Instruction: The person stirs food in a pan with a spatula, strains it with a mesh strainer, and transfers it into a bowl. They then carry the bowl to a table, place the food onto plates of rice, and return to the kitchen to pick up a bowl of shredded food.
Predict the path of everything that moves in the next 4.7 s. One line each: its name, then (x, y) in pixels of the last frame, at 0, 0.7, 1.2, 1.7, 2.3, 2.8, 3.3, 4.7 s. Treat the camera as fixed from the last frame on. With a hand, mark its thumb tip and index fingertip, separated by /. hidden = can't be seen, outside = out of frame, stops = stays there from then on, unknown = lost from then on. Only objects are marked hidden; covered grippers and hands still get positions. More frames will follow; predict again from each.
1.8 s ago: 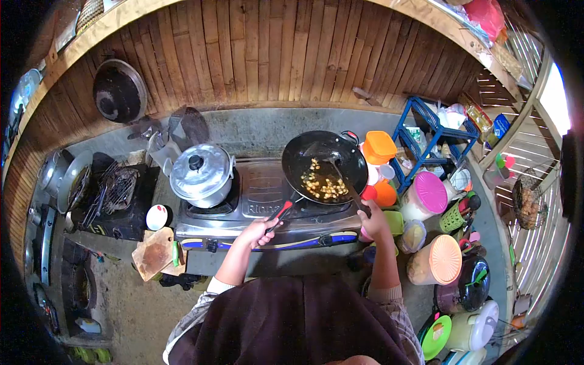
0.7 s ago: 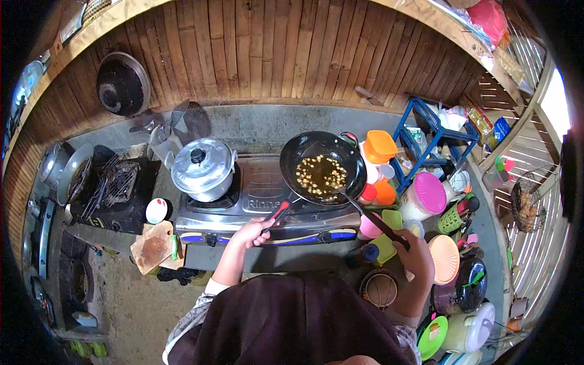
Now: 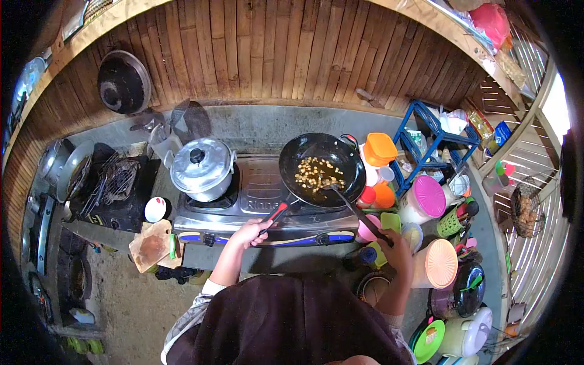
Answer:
metal spatula with dark handle: (359, 213) (339, 180) (358, 201) (366, 224) (371, 223) (341, 205) (338, 184) (365, 221)
left hand: (271, 219)/(274, 224) (259, 215)/(267, 218) (263, 213)/(271, 215) (264, 212)/(275, 218) stops
right hand: (380, 240)/(382, 228) (349, 203)/(353, 191) (370, 224)/(372, 215) (390, 247)/(392, 240) (395, 253)/(396, 245) (358, 234)/(361, 223) (344, 203)/(348, 194) (388, 250)/(390, 241)

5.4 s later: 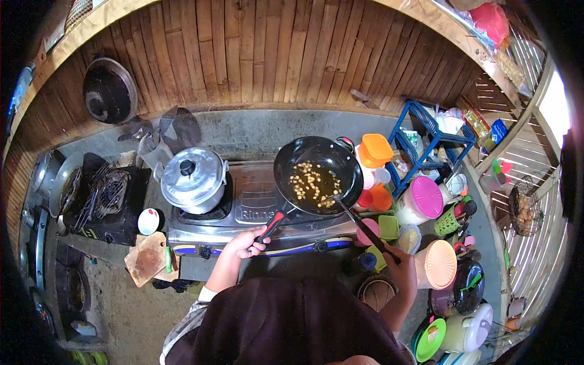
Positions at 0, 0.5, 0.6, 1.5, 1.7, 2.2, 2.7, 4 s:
metal spatula with dark handle: (364, 228) (349, 214) (348, 211) (361, 206) (368, 219) (374, 233) (340, 216) (370, 223)
right hand: (387, 253)/(390, 244) (374, 241)/(375, 233) (370, 235)/(371, 228) (376, 228)/(378, 220) (387, 240)/(389, 231) (399, 258)/(399, 248) (361, 242)/(364, 234) (391, 244)/(392, 238)

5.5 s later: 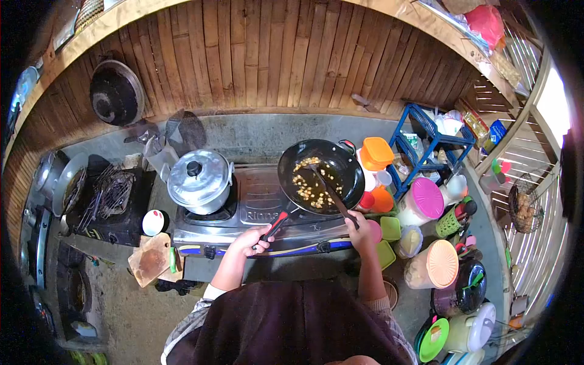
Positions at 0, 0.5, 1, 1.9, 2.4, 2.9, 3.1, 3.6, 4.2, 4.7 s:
metal spatula with dark handle: (335, 196) (350, 192) (368, 219) (366, 231) (334, 207) (339, 188) (353, 198) (368, 225) (379, 233) (352, 218)
right hand: (348, 218)/(350, 210) (362, 217)/(365, 211) (387, 245)/(389, 237) (391, 255)/(392, 246) (351, 230)/(353, 223) (350, 209)/(354, 202) (364, 219)/(367, 211) (388, 249)/(391, 241) (403, 259)/(405, 250) (369, 245)/(374, 236)

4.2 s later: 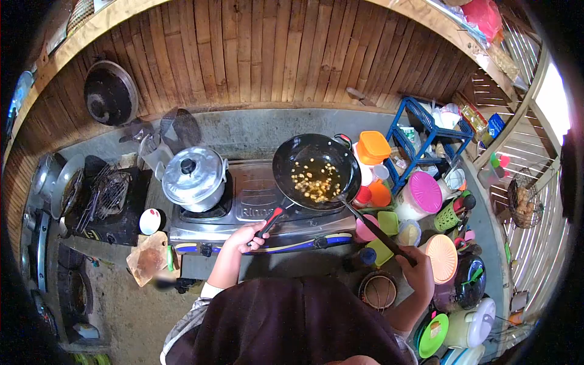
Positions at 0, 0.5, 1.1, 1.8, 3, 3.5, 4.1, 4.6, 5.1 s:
metal spatula with dark handle: (375, 229) (347, 214) (326, 188) (355, 209) (375, 230) (345, 214) (329, 186) (351, 201) (364, 228)
right hand: (400, 255)/(402, 246) (366, 241)/(370, 231) (339, 211)/(342, 203) (367, 228)/(371, 217) (395, 253)/(396, 242) (361, 237)/(363, 227) (337, 204)/(341, 193) (358, 217)/(362, 206) (385, 248)/(385, 239)

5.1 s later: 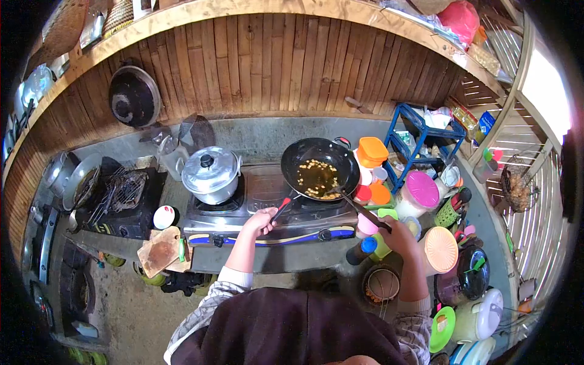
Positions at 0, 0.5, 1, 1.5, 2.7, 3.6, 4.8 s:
metal spatula with dark handle: (362, 210) (372, 211) (345, 204) (324, 183) (361, 207) (370, 208) (333, 180)
right hand: (382, 227)/(382, 220) (394, 228)/(394, 218) (362, 221)/(361, 212) (337, 201)/(339, 192) (377, 224)/(379, 215) (392, 229)/(392, 217) (348, 197)/(349, 188)

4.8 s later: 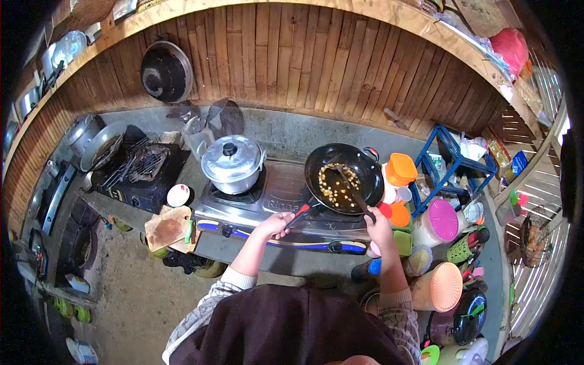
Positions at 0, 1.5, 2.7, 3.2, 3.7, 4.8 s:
metal spatula with dark handle: (356, 194) (381, 229) (355, 198) (374, 217) (376, 223) (375, 224)
right hand: (367, 215)/(370, 205) (399, 253)/(401, 244) (365, 218)/(369, 208) (383, 236)/(386, 227) (387, 246)/(391, 234) (386, 248)/(390, 237)

